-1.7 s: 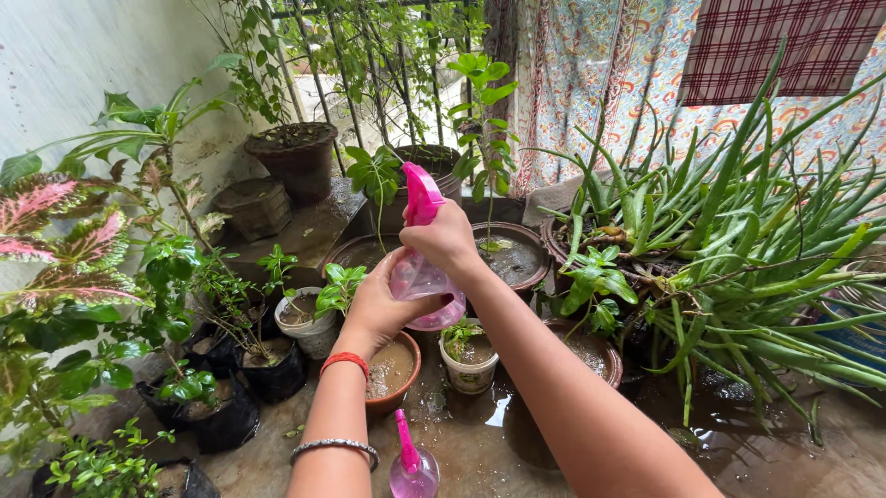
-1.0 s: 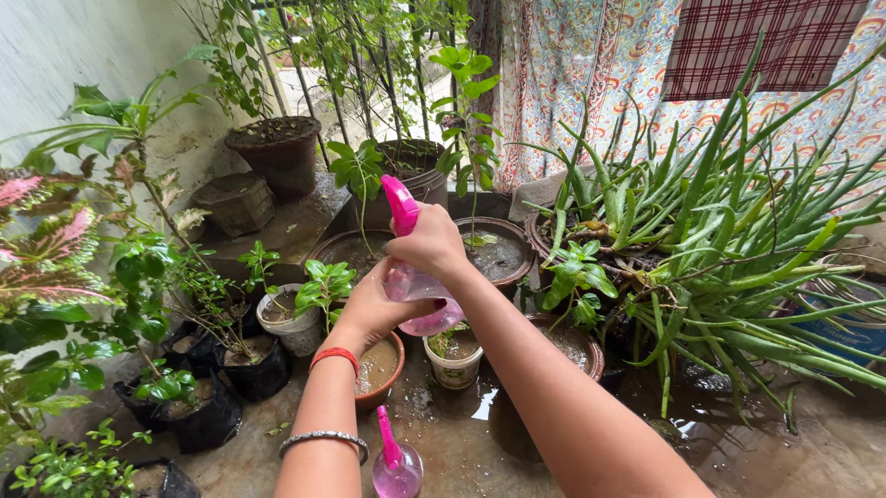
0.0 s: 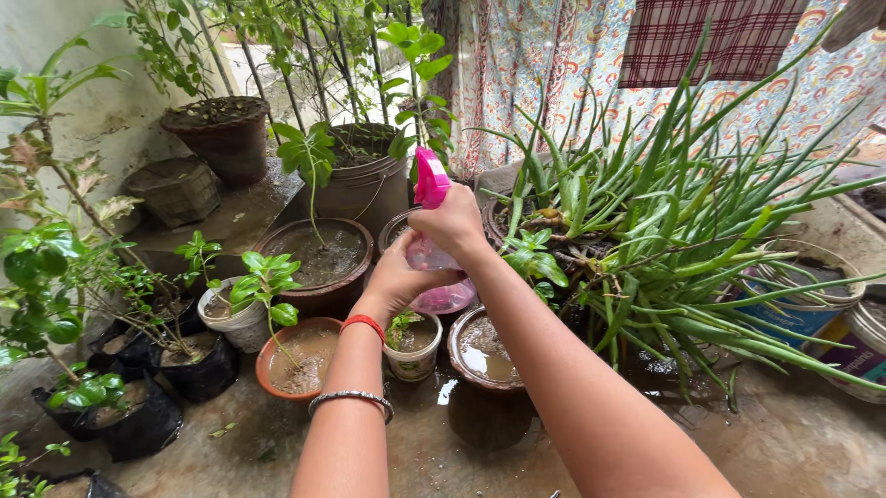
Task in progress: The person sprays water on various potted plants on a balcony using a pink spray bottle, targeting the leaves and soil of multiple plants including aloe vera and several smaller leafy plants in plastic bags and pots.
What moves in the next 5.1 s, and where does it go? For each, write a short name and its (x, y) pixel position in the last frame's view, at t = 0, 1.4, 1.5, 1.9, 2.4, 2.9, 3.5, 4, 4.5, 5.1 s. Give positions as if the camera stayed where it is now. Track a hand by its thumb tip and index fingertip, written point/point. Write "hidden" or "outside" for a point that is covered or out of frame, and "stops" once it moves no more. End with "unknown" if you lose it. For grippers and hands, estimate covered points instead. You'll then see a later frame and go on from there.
pink spray bottle: (438, 246) (461, 245) (435, 257) (362, 322) (349, 346) (344, 331) (345, 336) (350, 343) (336, 332) (285, 314)
left hand: (455, 278)/(434, 231) (489, 281)/(455, 227) (462, 292)/(432, 238) (385, 353)/(360, 311) (371, 368)/(361, 330) (364, 354)/(351, 317) (366, 357)/(358, 325) (374, 363)/(362, 339) (364, 355)/(362, 326) (314, 344)/(294, 293)
right hand: (417, 216)/(421, 199) (440, 216)/(444, 202) (414, 232)/(417, 221) (339, 307)/(343, 300) (324, 333)/(332, 327) (321, 312)/(326, 305) (321, 319)/(329, 310) (329, 331)/(336, 321) (311, 315)/(318, 299) (254, 300)/(255, 281)

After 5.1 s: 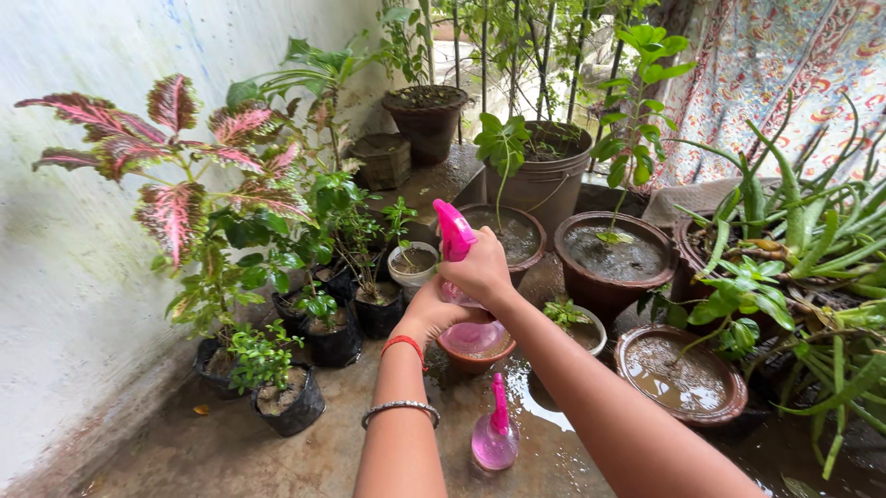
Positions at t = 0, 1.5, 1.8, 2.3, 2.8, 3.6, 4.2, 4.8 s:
pink spray bottle: (465, 286) (429, 243) (401, 235) (362, 229) (339, 241) (294, 267) (279, 245) (288, 260)
left hand: (487, 320)/(471, 269) (453, 275)/(434, 230) (431, 270)/(404, 218) (394, 275)/(371, 204) (371, 289)/(349, 218) (333, 309)/(295, 232) (327, 287)/(273, 214) (329, 306)/(285, 228)
right hand: (445, 267)/(448, 251) (409, 223)/(412, 207) (378, 215)/(372, 187) (331, 208)/(328, 176) (304, 223)/(296, 190) (256, 245)/(259, 226) (231, 226)/(223, 182) (245, 234)/(239, 211)

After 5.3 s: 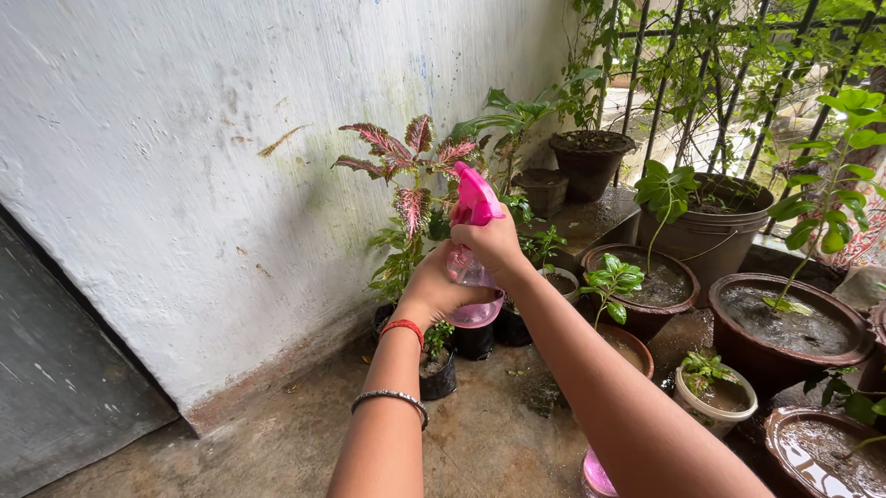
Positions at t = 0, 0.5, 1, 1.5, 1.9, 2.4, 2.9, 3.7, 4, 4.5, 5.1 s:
pink spray bottle: (473, 259) (473, 265) (473, 279) (479, 296) (482, 320) (486, 328) (489, 317) (499, 306) (506, 293) (521, 285) (532, 286)
left hand: (494, 299)/(476, 242) (494, 301)/(471, 241) (496, 312)/(474, 259) (504, 330)/(484, 283) (512, 352)/(500, 312) (512, 358)/(495, 319) (513, 346)/(500, 304) (520, 339)/(507, 296) (526, 328)/(511, 279) (543, 322)/(518, 266) (555, 321)/(533, 270)
right hand: (454, 233)/(451, 217) (451, 238)/(449, 225) (454, 249)/(452, 239) (460, 273)/(454, 259) (455, 300)/(455, 292) (460, 306)/(460, 299) (469, 294)/(469, 288) (479, 278)/(480, 269) (488, 266)/(488, 258) (507, 254)/(505, 240) (518, 251)/(517, 244)

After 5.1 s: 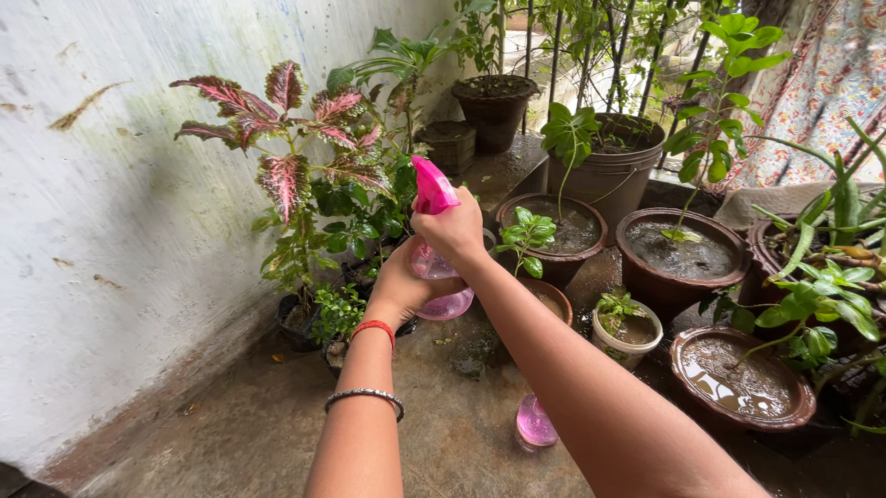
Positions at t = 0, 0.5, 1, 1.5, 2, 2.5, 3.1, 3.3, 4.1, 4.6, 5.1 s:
pink spray bottle: (439, 252) (444, 235) (437, 222) (404, 217) (410, 219) (442, 227) (475, 236) (481, 247) (485, 252) (474, 251) (471, 260)
left hand: (466, 287)/(439, 233) (473, 273)/(445, 218) (471, 259)/(438, 203) (438, 256)/(404, 195) (443, 254)/(411, 199) (474, 264)/(449, 206) (501, 271)/(477, 221) (509, 280)/(487, 226) (515, 287)/(494, 240) (504, 286)/(482, 238) (502, 291)/(493, 259)
right hand: (419, 215)/(417, 207) (422, 202)/(421, 190) (412, 188)/(411, 177) (375, 183)/(376, 171) (379, 188)/(379, 173) (413, 191)/(421, 177) (456, 203)/(450, 190) (462, 215)/(462, 207) (463, 219)/(460, 212) (450, 211)/(452, 206) (458, 219)/(463, 220)

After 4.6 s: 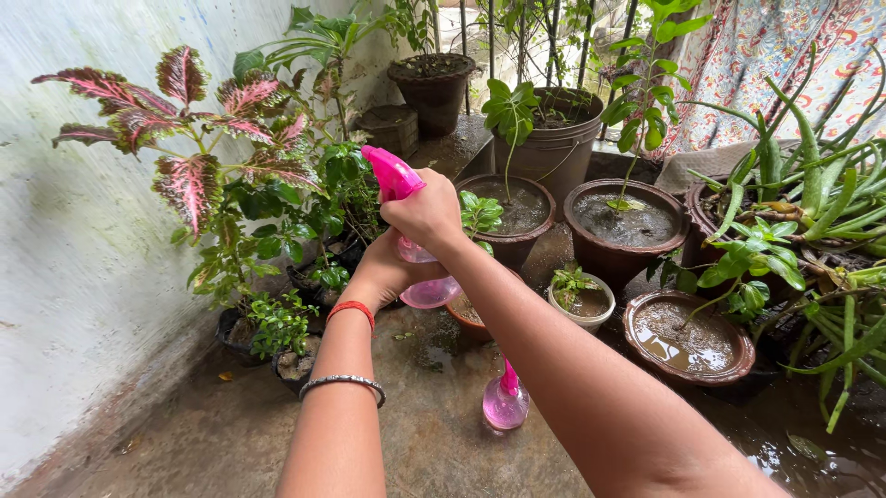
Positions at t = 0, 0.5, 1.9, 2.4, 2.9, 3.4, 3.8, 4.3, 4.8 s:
pink spray bottle: (417, 239) (415, 249) (402, 208) (384, 210) (380, 213) (370, 216) (367, 217) (390, 215) (431, 215)
left hand: (450, 273)/(425, 225) (450, 278)/(439, 246) (436, 248)/(407, 195) (414, 252)/(390, 210) (417, 253)/(379, 191) (402, 257)/(360, 199) (405, 255)/(370, 203) (424, 254)/(390, 197) (462, 250)/(434, 202)
right hand: (386, 200)/(388, 195) (397, 208)/(403, 208) (372, 164)/(379, 153) (340, 191)/(340, 159) (348, 197)/(350, 175) (342, 194)/(346, 172) (342, 197)/(341, 180) (366, 195)/(368, 178) (408, 193)/(410, 183)

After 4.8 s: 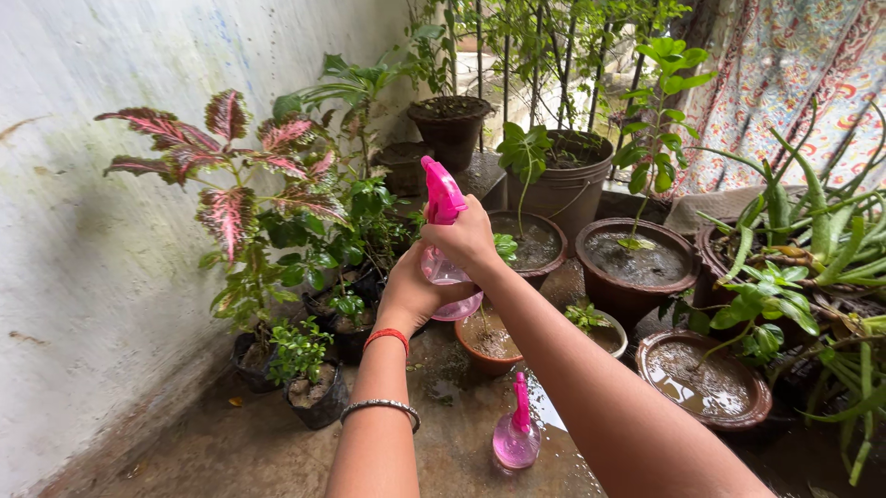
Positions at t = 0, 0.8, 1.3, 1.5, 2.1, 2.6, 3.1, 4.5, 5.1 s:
pink spray bottle: (448, 253) (495, 273) (503, 288) (499, 292) (488, 293) (472, 284) (456, 279) (478, 252) (545, 252)
left hand: (479, 289)/(451, 241) (523, 309)/(496, 255) (527, 320)/(511, 282) (525, 322)/(515, 291) (516, 318)/(509, 293) (497, 317)/(489, 284) (487, 311)/(473, 278) (509, 295)/(481, 239) (574, 294)/(548, 231)
right hand: (427, 232)/(429, 222) (477, 252)/(479, 239) (482, 267)/(487, 255) (480, 278)/(482, 263) (471, 277)/(473, 266) (447, 268)/(446, 254) (428, 262)/(429, 246) (451, 238)/(443, 211) (521, 228)/(521, 215)

